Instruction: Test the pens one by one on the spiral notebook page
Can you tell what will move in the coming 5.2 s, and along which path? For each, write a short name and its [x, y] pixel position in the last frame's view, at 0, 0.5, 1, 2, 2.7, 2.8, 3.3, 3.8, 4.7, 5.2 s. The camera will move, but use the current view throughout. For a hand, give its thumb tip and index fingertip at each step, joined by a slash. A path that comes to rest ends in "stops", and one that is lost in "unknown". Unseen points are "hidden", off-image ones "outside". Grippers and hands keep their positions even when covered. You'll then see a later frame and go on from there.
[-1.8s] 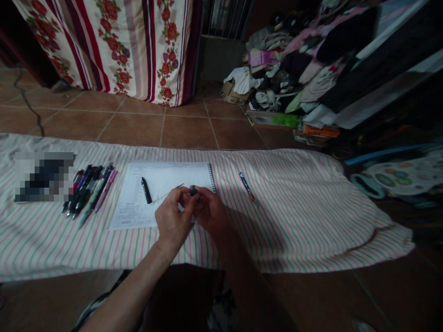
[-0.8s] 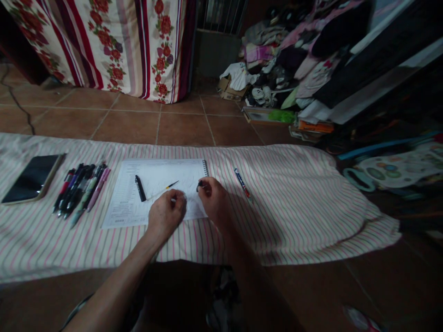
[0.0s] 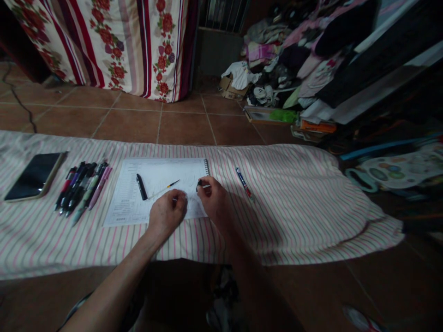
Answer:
black pen grip and tip section: [199, 185] [204, 182] [202, 181] [205, 182] [207, 179] [205, 179] [202, 183] [201, 188] stops
left hand: [182, 197]/[185, 199] [187, 201]/[189, 203] [185, 200]/[188, 203] [184, 200]/[188, 203] [184, 199]/[187, 203] [185, 199]/[187, 203] [185, 200]/[187, 203] [184, 200]/[186, 203] [163, 193]/[163, 188] [159, 193]/[159, 193]
right hand: [201, 186]/[200, 181] [205, 180]/[208, 174] [202, 184]/[202, 177] [207, 179]/[209, 176] [207, 178]/[208, 178] [206, 178]/[207, 177] [206, 178]/[206, 176] [201, 184]/[203, 178] [199, 185]/[201, 179] [191, 184]/[189, 181]

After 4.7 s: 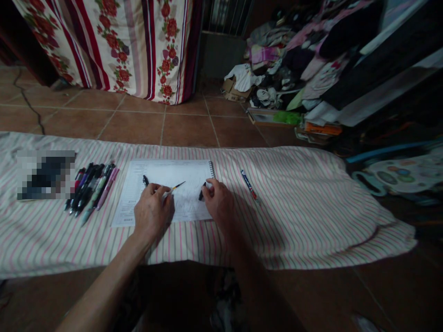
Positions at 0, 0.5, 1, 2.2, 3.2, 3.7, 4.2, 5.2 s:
black pen barrel: [146, 182] [146, 182] [146, 182] [146, 192] [167, 193] [170, 192] [177, 194] [180, 194]
thin pen ink refill: [172, 190] [173, 190] [177, 189] [191, 192] [190, 188] stops
left hand: [169, 195]/[169, 190] [166, 195]/[166, 194] [168, 194]/[169, 195] [142, 193]/[150, 188] [164, 196]/[165, 193] [166, 196]/[167, 193] [173, 199]/[174, 196] [175, 199]/[176, 197]
right hand: [205, 187]/[207, 181] [197, 186]/[196, 183] [189, 190]/[185, 195] [197, 182]/[195, 188] [203, 178]/[199, 184] [202, 178]/[198, 184] [192, 184]/[186, 184] [197, 183]/[190, 185]

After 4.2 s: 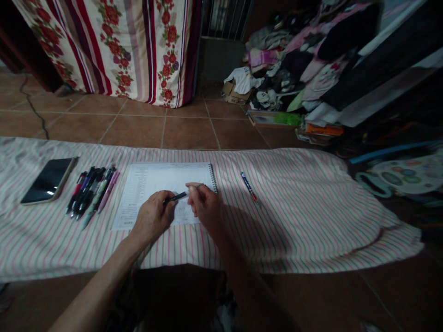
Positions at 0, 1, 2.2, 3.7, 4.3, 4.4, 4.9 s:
thin pen ink refill: [192, 189] [192, 191] [191, 191] [192, 191] [193, 189] [192, 189] [184, 180]
right hand: [191, 187]/[186, 187] [196, 185]/[189, 187] [195, 186]/[189, 191] [197, 191]/[188, 194] [193, 190]/[190, 181] [194, 189]/[193, 179] [205, 191]/[208, 193]

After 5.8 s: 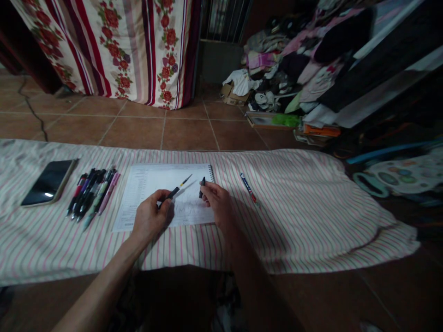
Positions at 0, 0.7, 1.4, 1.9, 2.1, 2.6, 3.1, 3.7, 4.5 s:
black pen grip and tip section: [202, 187] [217, 179] [214, 178] [212, 179] [210, 179] [209, 179] [209, 180] [209, 179] [205, 181]
thin pen ink refill: [183, 183] [192, 189] [193, 189] [193, 189] [193, 189] [192, 190] [193, 190] [193, 190] [189, 192]
left hand: [169, 200]/[170, 197] [174, 203]/[176, 197] [174, 203]/[177, 197] [174, 203]/[176, 197] [174, 203]/[176, 197] [174, 203]/[176, 197] [174, 203]/[176, 197] [175, 203]/[177, 197] [177, 202]/[181, 195]
right hand: [201, 187]/[199, 186] [217, 179]/[217, 176] [214, 179]/[213, 174] [212, 180]/[211, 175] [210, 181]/[210, 176] [209, 181]/[207, 177] [208, 182]/[207, 178] [208, 181]/[209, 178] [204, 182]/[204, 180]

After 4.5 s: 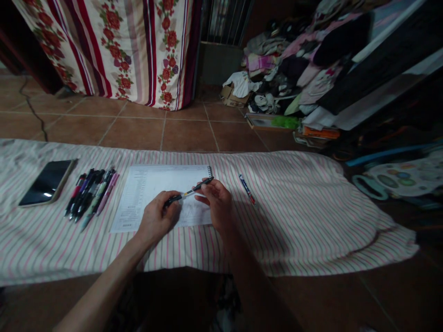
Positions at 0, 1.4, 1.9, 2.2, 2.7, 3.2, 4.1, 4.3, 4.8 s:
black pen grip and tip section: [204, 183] [194, 189] [193, 190] [193, 190] [195, 190] [193, 191] [191, 189] [190, 190] [195, 192]
left hand: [176, 203]/[179, 196] [178, 199]/[181, 200] [181, 200]/[182, 198] [181, 203]/[185, 197] [180, 202]/[185, 200] [181, 203]/[185, 199] [185, 202]/[185, 207] [184, 202]/[185, 206] [182, 205]/[186, 194]
right hand: [202, 184]/[203, 181] [189, 191]/[192, 188] [187, 193]/[189, 191] [188, 193]/[190, 192] [189, 193]/[192, 191] [187, 194]/[191, 195] [192, 191]/[189, 183] [190, 193]/[188, 190] [189, 191]/[193, 197]

